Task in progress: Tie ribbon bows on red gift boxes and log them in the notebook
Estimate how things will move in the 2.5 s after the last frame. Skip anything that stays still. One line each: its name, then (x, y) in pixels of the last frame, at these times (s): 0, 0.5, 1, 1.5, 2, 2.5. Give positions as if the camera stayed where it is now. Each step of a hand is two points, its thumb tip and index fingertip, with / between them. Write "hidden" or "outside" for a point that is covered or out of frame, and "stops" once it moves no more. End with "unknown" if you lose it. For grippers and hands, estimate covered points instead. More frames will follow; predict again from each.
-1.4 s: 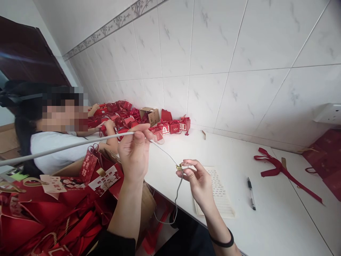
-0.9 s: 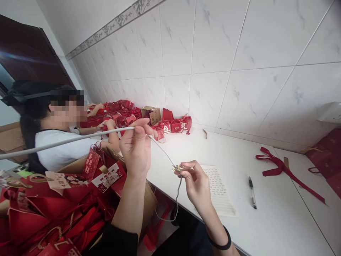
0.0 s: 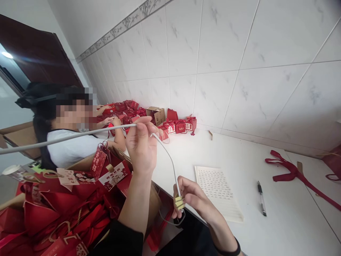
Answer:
gold binder clip: (179, 203) (181, 178) (185, 176) (175, 184) (175, 177) (179, 182)
light grey cable: (141, 126) (158, 135) (177, 147) (156, 141) (140, 139) (146, 142)
left hand: (140, 123)/(150, 121) (160, 143)/(172, 138) (181, 154)/(189, 155) (157, 140)/(166, 141) (142, 142)/(155, 138) (143, 142)/(154, 137)
right hand: (184, 198)/(180, 197) (189, 175)/(182, 179) (191, 173)/(187, 177) (180, 182)/(180, 183) (178, 180)/(180, 177) (182, 182)/(182, 186)

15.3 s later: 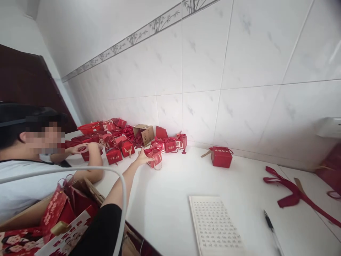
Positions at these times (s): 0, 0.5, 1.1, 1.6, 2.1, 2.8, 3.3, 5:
red gift box with ribbon bow: (153, 157) (225, 174) (239, 189) (237, 194) (237, 190) (234, 188) (236, 190) (238, 191)
left hand: (156, 161)/(149, 146) (214, 186)/(216, 154) (229, 197)/(227, 173) (225, 183)/(222, 186) (219, 178)/(215, 181) (215, 178)/(213, 175) (224, 184)/(225, 186) (226, 188)/(226, 182)

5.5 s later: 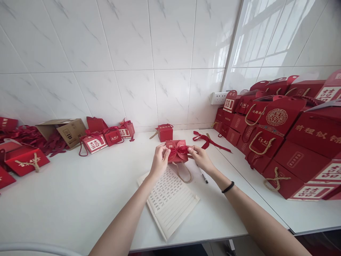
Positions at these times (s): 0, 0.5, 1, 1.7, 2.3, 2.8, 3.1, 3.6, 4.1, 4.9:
right hand: (188, 147)/(187, 153) (185, 151)/(189, 154) (188, 147)/(189, 153) (187, 149)/(188, 155) (187, 148)/(189, 153) (186, 150)/(187, 151) (188, 150)/(189, 153) (190, 151)/(189, 150) (193, 147)/(194, 147) (191, 144)/(191, 149)

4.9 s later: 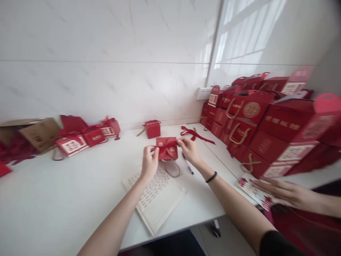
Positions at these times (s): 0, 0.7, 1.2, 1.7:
white and red printed card tag: (255, 191) (255, 191) (247, 180) (248, 184)
right hand: (176, 139)/(177, 144) (175, 137)/(176, 137) (255, 206)/(251, 185) (282, 217)/(266, 201)

